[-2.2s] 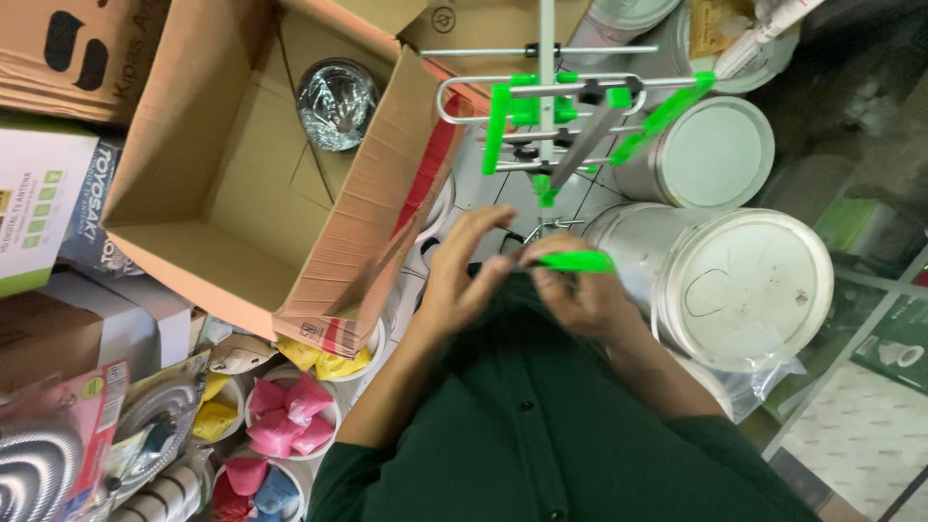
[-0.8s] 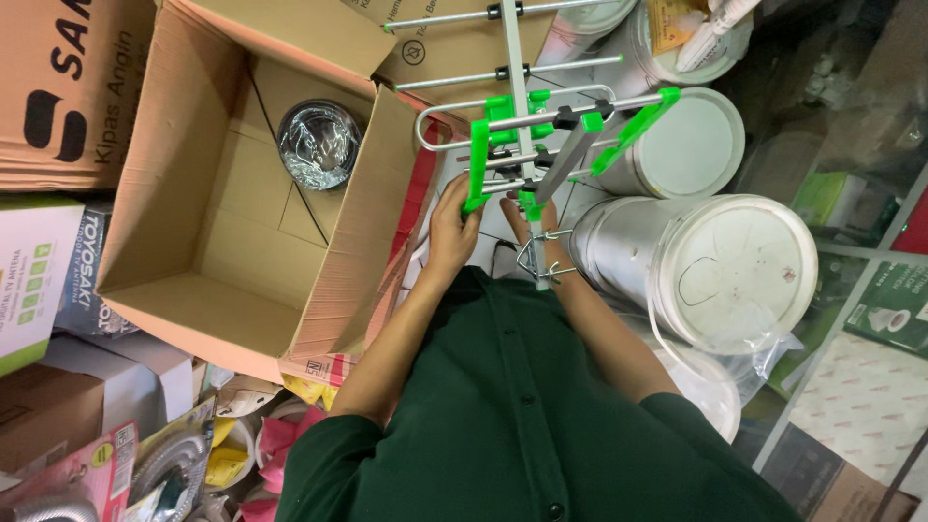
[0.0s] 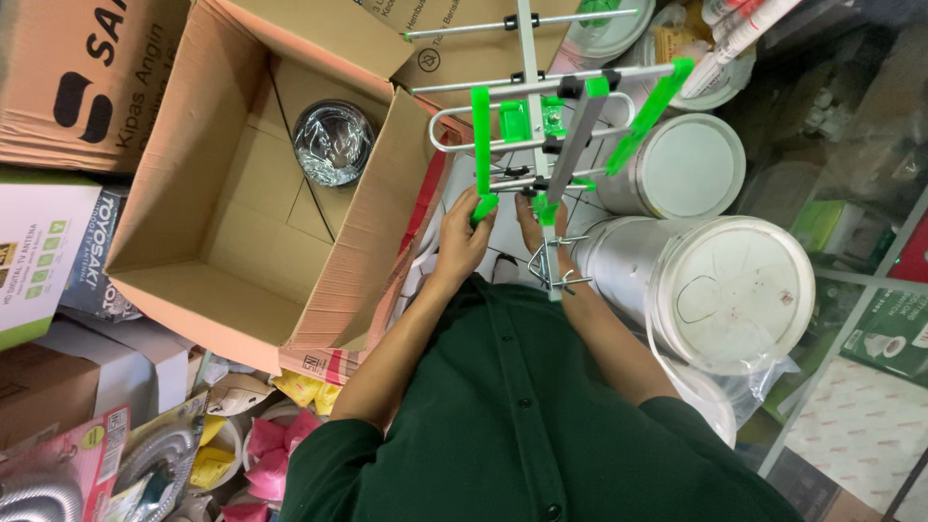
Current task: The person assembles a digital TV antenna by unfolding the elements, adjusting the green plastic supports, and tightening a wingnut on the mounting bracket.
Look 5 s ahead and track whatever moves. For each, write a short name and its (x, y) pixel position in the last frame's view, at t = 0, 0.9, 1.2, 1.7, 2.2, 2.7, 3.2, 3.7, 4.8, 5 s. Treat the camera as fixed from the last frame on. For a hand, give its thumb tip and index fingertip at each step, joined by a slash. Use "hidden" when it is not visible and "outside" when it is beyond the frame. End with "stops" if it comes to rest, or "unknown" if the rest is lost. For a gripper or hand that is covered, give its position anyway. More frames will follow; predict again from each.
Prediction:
silver and green TV antenna: (538, 128) (583, 147) (602, 164) (665, 216) (717, 252) (724, 261) (739, 274) (658, 236) (624, 241) (641, 235)
green plastic support strip: (484, 209) (526, 231) (539, 256) (521, 256) (550, 263) (548, 256) (535, 247) (537, 244) (541, 230) (551, 236)
left hand: (493, 210)/(491, 187) (534, 237)/(539, 202) (542, 262)/(559, 222) (535, 255)/(548, 233) (567, 260)/(580, 243) (563, 256)/(576, 237) (552, 247)/(563, 231) (553, 246)/(562, 229) (552, 240)/(557, 230) (559, 250)/(561, 240)
right hand: (516, 196)/(519, 196) (564, 206)/(558, 204) (583, 229)/(573, 223) (626, 277)/(626, 270) (659, 308)/(648, 306) (655, 320)/(646, 313) (667, 331)/(667, 324) (636, 313)/(637, 310) (592, 291)/(589, 290) (602, 279)/(598, 272)

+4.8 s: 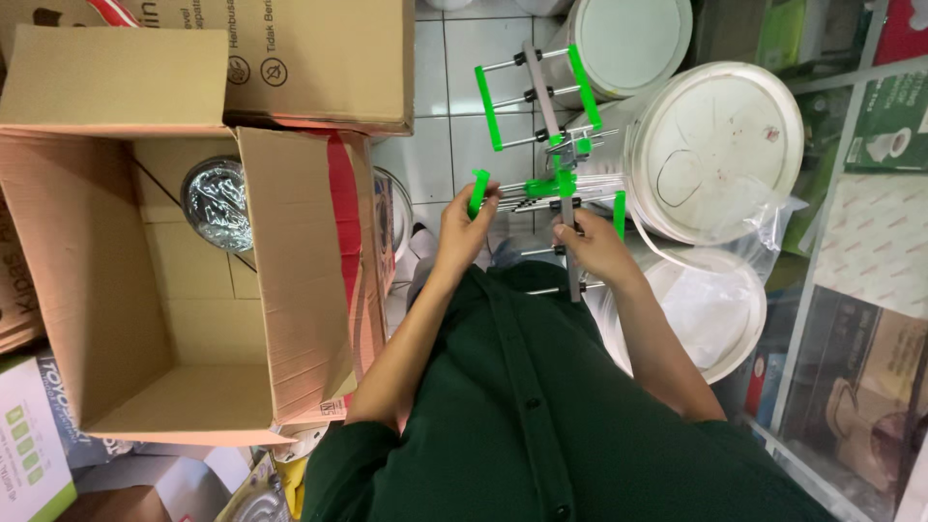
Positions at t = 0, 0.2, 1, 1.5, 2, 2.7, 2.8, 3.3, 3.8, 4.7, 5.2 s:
silver and green TV antenna: (560, 177) (572, 163) (589, 125) (598, 110) (579, 103) (572, 90) (567, 91) (584, 91) (607, 89) (599, 98) (598, 97)
green plastic support strip: (478, 193) (493, 193) (503, 186) (498, 171) (491, 161) (478, 158) (475, 158) (499, 167) (488, 148) (496, 179) (508, 179)
left hand: (494, 199)/(495, 185) (506, 204)/(506, 192) (525, 185)/(527, 179) (524, 169)/(528, 166) (521, 155)/(524, 155) (510, 148)/(515, 147) (506, 149)/(509, 149) (529, 163)/(530, 161) (493, 160)/(492, 149) (505, 149)/(519, 141) (521, 154)/(530, 143)
right hand: (559, 229)/(556, 228) (563, 214)/(558, 207) (583, 169)/(565, 163) (615, 151)/(581, 141) (612, 153)/(584, 160) (647, 112)/(623, 96) (643, 95)/(646, 73) (577, 96)/(606, 51) (603, 98)/(635, 58) (595, 105)/(626, 63) (590, 107)/(620, 64)

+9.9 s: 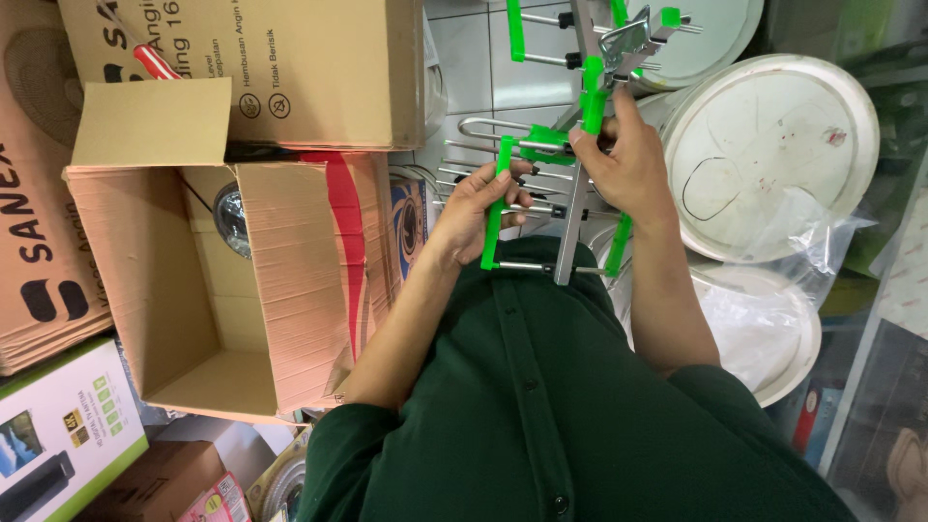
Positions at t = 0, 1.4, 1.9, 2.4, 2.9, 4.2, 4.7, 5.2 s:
silver and green TV antenna: (587, 126) (592, 121) (597, 118) (604, 105) (604, 107) (597, 112) (598, 115) (594, 120)
green plastic support strip: (496, 203) (508, 204) (490, 196) (488, 175) (488, 174) (501, 186) (504, 191) (497, 181)
left hand: (505, 173)/(525, 167) (516, 173)/(535, 165) (494, 166)/(508, 149) (484, 144)/(501, 123) (490, 146)/(500, 122) (510, 160)/(521, 143) (514, 168)/(526, 155) (505, 183)/(505, 163)
right hand: (574, 133)/(603, 94) (577, 130)/(606, 100) (586, 129)/(623, 82) (596, 114)/(627, 66) (593, 117)/(624, 69) (584, 122)/(620, 78) (584, 125)/(617, 81) (578, 130)/(611, 93)

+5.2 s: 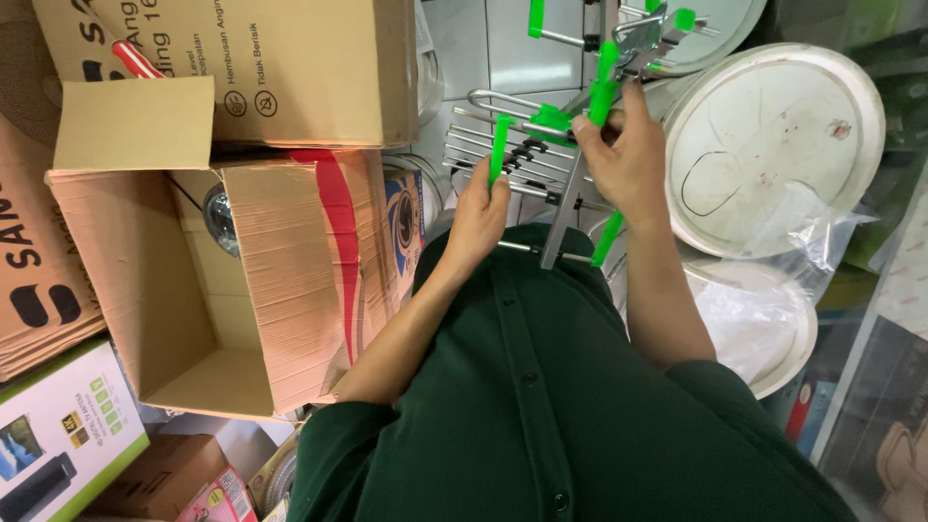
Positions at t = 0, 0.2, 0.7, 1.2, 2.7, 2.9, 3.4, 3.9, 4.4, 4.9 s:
silver and green TV antenna: (594, 112) (587, 119) (585, 132) (579, 137) (560, 146) (561, 146) (566, 145) (567, 142) (565, 138) (574, 145)
green plastic support strip: (494, 174) (490, 183) (494, 199) (486, 211) (478, 231) (478, 233) (480, 219) stops
left hand: (502, 176)/(502, 155) (502, 187)/(505, 181) (508, 197)/(506, 207) (489, 158)/(509, 150) (494, 185)/(493, 165) (497, 183)/(492, 166) (486, 161)/(491, 163) (472, 157)/(495, 159) (480, 161)/(499, 159) (485, 163)/(493, 160)
right hand: (578, 122)/(613, 83) (569, 130)/(606, 90) (566, 146)/(598, 106) (559, 151)/(591, 115) (542, 164)/(568, 134) (542, 164)/(569, 141) (548, 161)/(576, 123) (541, 166)/(611, 107) (525, 187)/(525, 153) (528, 177)/(535, 165)

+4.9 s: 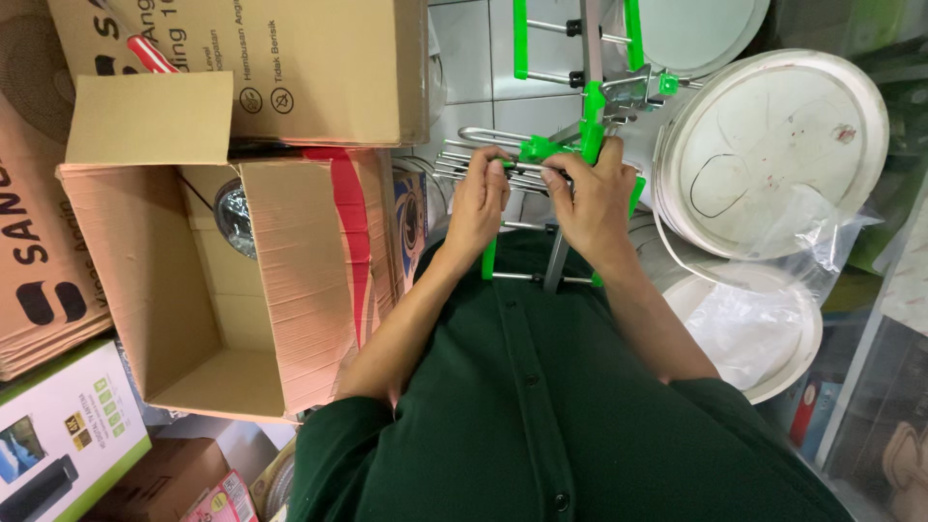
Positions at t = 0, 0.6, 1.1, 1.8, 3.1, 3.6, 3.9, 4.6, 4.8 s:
silver and green TV antenna: (587, 145) (589, 144) (587, 142) (592, 116) (560, 120) (557, 128) (559, 131) (562, 110) (562, 110)
green plastic support strip: (496, 220) (498, 218) (499, 220) (505, 201) (477, 200) (476, 205) (478, 208) (479, 189) (481, 191)
left hand: (498, 163)/(506, 160) (509, 166)/(512, 158) (513, 169)/(516, 157) (506, 159)/(538, 155) (470, 152)/(502, 155) (482, 161)/(499, 159) (488, 168)/(499, 171) (474, 155)/(494, 123) (462, 160)/(491, 126)
right hand: (542, 176)/(549, 165) (542, 176)/(549, 166) (541, 176)/(549, 163) (551, 150)/(555, 133) (669, 145)/(599, 117) (621, 144)/(587, 150) (614, 143)/(590, 153) (630, 153)/(592, 136) (637, 153)/(589, 147)

